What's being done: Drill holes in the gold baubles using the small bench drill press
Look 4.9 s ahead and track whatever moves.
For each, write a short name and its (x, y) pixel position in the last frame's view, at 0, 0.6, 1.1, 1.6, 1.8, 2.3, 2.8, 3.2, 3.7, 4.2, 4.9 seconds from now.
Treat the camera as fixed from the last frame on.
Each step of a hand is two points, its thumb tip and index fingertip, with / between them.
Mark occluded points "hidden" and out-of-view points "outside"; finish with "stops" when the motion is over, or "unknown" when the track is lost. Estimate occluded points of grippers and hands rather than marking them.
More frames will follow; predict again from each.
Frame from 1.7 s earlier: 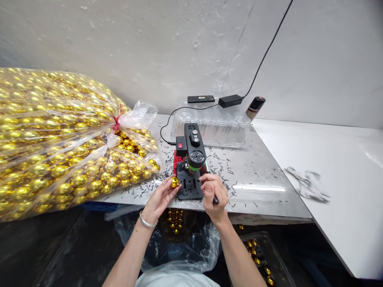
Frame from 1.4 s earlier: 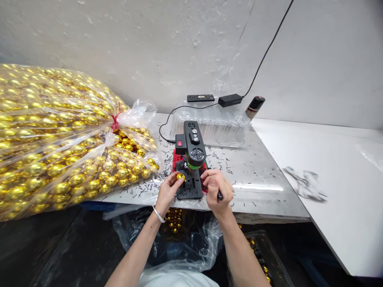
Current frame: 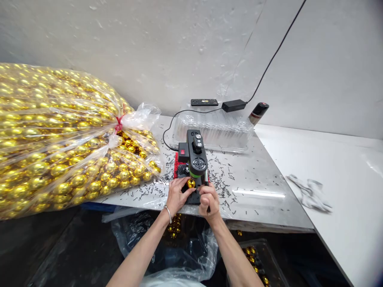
drill press lever with black grip: (208, 208) (218, 208) (217, 208) (217, 207) (219, 207) (219, 207) (212, 210) (206, 210) (219, 207) (217, 208) (216, 209)
gold bauble: (191, 183) (178, 236) hidden hidden hidden hidden hidden hidden hidden hidden hidden
gold bauble: hidden hidden hidden (168, 179) (183, 182) (190, 185) (190, 184) (190, 185) (185, 223) hidden hidden
gold bauble: hidden hidden hidden hidden (156, 170) (156, 170) (156, 170) (156, 170) (156, 170) (166, 175) (181, 183)
left hand: (193, 188)/(191, 180) (177, 214)/(177, 202) (154, 165)/(154, 165) (168, 179)/(167, 172) (185, 182)/(182, 177) (193, 188)/(191, 180) (194, 187)/(191, 180) (193, 187)/(191, 180) (190, 224)/(186, 205) (158, 172)/(157, 171) (184, 185)/(183, 177)
right hand: (205, 199)/(199, 203) (211, 191)/(205, 201) (210, 191)/(205, 203) (210, 192)/(204, 203) (211, 191)/(205, 201) (211, 191)/(206, 201) (208, 200)/(201, 203) (205, 200)/(199, 203) (212, 189)/(206, 200) (211, 191)/(205, 203) (209, 192)/(205, 203)

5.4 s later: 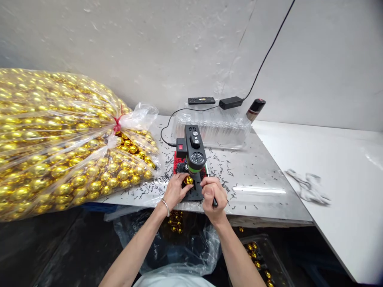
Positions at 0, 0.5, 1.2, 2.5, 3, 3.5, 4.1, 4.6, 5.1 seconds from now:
gold bauble: hidden hidden hidden hidden (155, 170) (186, 180) (190, 181) (191, 180) (183, 227)
left hand: (191, 184)/(190, 176) (194, 185)/(191, 177) (194, 184)/(191, 176) (157, 159)/(154, 163) (156, 171)/(158, 164) (189, 183)/(186, 175) (192, 184)/(190, 177) (192, 184)/(191, 177) (182, 215)/(179, 199)

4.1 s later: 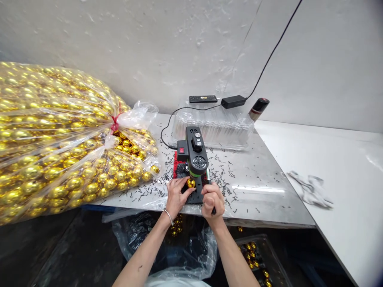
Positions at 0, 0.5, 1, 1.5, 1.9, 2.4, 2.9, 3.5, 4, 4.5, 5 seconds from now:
drill press lever with black grip: (214, 210) (211, 210) (221, 208) (219, 208) (218, 208) (218, 210) (215, 210) (211, 209) (224, 207) (219, 208) (217, 209)
gold bauble: (191, 183) (191, 182) (183, 232) hidden hidden hidden hidden hidden hidden hidden hidden
gold bauble: (155, 169) (155, 169) (155, 169) (157, 169) (168, 178) (189, 183) (191, 184) (191, 184) (191, 206) hidden hidden
left hand: (193, 186)/(191, 179) (193, 186)/(191, 179) (182, 219)/(180, 202) (162, 167)/(158, 167) (170, 179)/(171, 173) (191, 186)/(189, 178) (193, 187)/(191, 179) (193, 187)/(191, 179) (193, 214)/(192, 199) (147, 155)/(148, 154) (151, 159)/(150, 154)
right hand: (210, 199)/(203, 203) (208, 200)/(202, 202) (213, 190)/(207, 202) (212, 191)/(207, 204) (212, 192)/(206, 204) (211, 193)/(206, 203) (209, 197)/(203, 203) (207, 200)/(201, 203) (214, 189)/(209, 201) (212, 191)/(207, 203) (211, 192)/(206, 204)

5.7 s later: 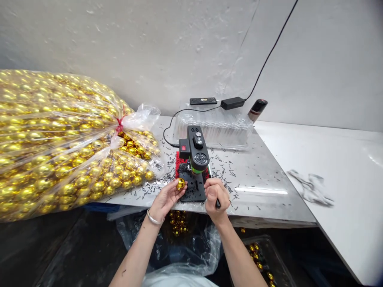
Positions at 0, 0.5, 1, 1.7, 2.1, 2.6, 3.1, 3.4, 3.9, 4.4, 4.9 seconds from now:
drill press lever with black grip: (218, 203) (224, 197) (225, 197) (214, 205) (218, 203) (221, 200) (219, 202) (219, 202) (219, 203) (218, 203) (215, 205)
gold bauble: (181, 184) (183, 181) (191, 181) (193, 182) (193, 181) hidden hidden hidden hidden hidden hidden
gold bauble: hidden hidden hidden hidden hidden hidden hidden (161, 177) (183, 182) (191, 180) (193, 181)
left hand: (179, 181)/(181, 180) (183, 179)/(180, 176) (194, 185)/(193, 177) (195, 184)/(193, 178) (196, 183)/(193, 176) (169, 195)/(169, 185) (154, 162)/(152, 160) (163, 175)/(166, 168) (182, 178)/(183, 174) (193, 183)/(191, 175) (194, 184)/(192, 177)
right hand: (211, 189)/(205, 198) (216, 180)/(210, 192) (215, 180)/(210, 192) (211, 196)/(204, 199) (212, 189)/(207, 197) (214, 185)/(209, 196) (213, 186)/(207, 197) (212, 186)/(208, 198) (213, 187)/(207, 199) (211, 189)/(206, 197) (210, 194)/(204, 199)

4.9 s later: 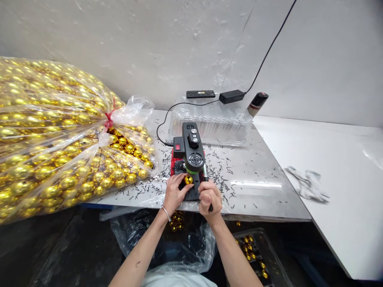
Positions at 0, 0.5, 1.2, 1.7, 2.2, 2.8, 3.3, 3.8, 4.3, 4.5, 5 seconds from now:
drill press lever with black grip: (211, 207) (206, 205) (217, 203) (215, 204) (215, 205) (215, 205) (214, 206) (209, 207) (223, 197) (221, 202) (217, 205)
gold bauble: (189, 179) (189, 179) (183, 226) hidden hidden hidden hidden hidden hidden hidden hidden
gold bauble: hidden hidden hidden hidden (145, 164) (182, 176) (188, 180) (188, 180) (186, 181) (188, 212) hidden
left hand: (190, 183)/(188, 175) (190, 183)/(188, 176) (185, 224)/(183, 209) (150, 158)/(151, 158) (141, 161)/(146, 161) (185, 178)/(183, 171) (191, 183)/(188, 176) (191, 183)/(187, 176) (189, 185)/(184, 177) (186, 215)/(188, 204) (150, 165)/(151, 162)
right hand: (206, 196)/(199, 200) (204, 196)/(198, 200) (209, 186)/(206, 199) (208, 187)/(204, 200) (208, 187)/(204, 200) (208, 189)/(202, 201) (207, 190)/(202, 200) (206, 196)/(199, 199) (213, 180)/(208, 194) (211, 183)/(207, 196) (209, 187)/(206, 201)

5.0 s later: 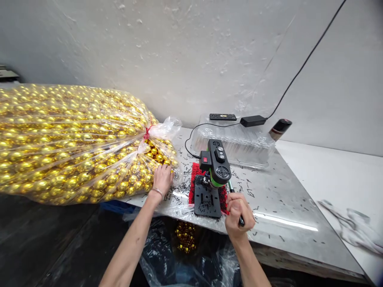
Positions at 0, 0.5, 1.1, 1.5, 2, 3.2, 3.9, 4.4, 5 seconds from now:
drill press lever with black grip: (241, 221) (239, 221) (239, 221) (238, 222) (233, 224) (242, 220) (240, 220) stops
gold bauble: hidden (168, 166) (202, 191) (208, 194) (208, 195) hidden hidden hidden hidden
gold bauble: hidden hidden hidden hidden hidden hidden (164, 167) (193, 191) (186, 194)
left hand: (174, 174)/(174, 172) (174, 167)/(172, 163) (205, 194)/(203, 186) (210, 198)/(208, 190) (211, 198)/(208, 190) (189, 208)/(192, 201) (170, 166)/(170, 161) (190, 189)/(194, 188) (195, 195)/(189, 188)
right hand: (233, 202)/(230, 215) (232, 203)/(227, 215) (232, 204)/(227, 215) (231, 205)/(226, 214) (229, 212)/(222, 215) (234, 201)/(228, 213) (232, 202)/(227, 213) stops

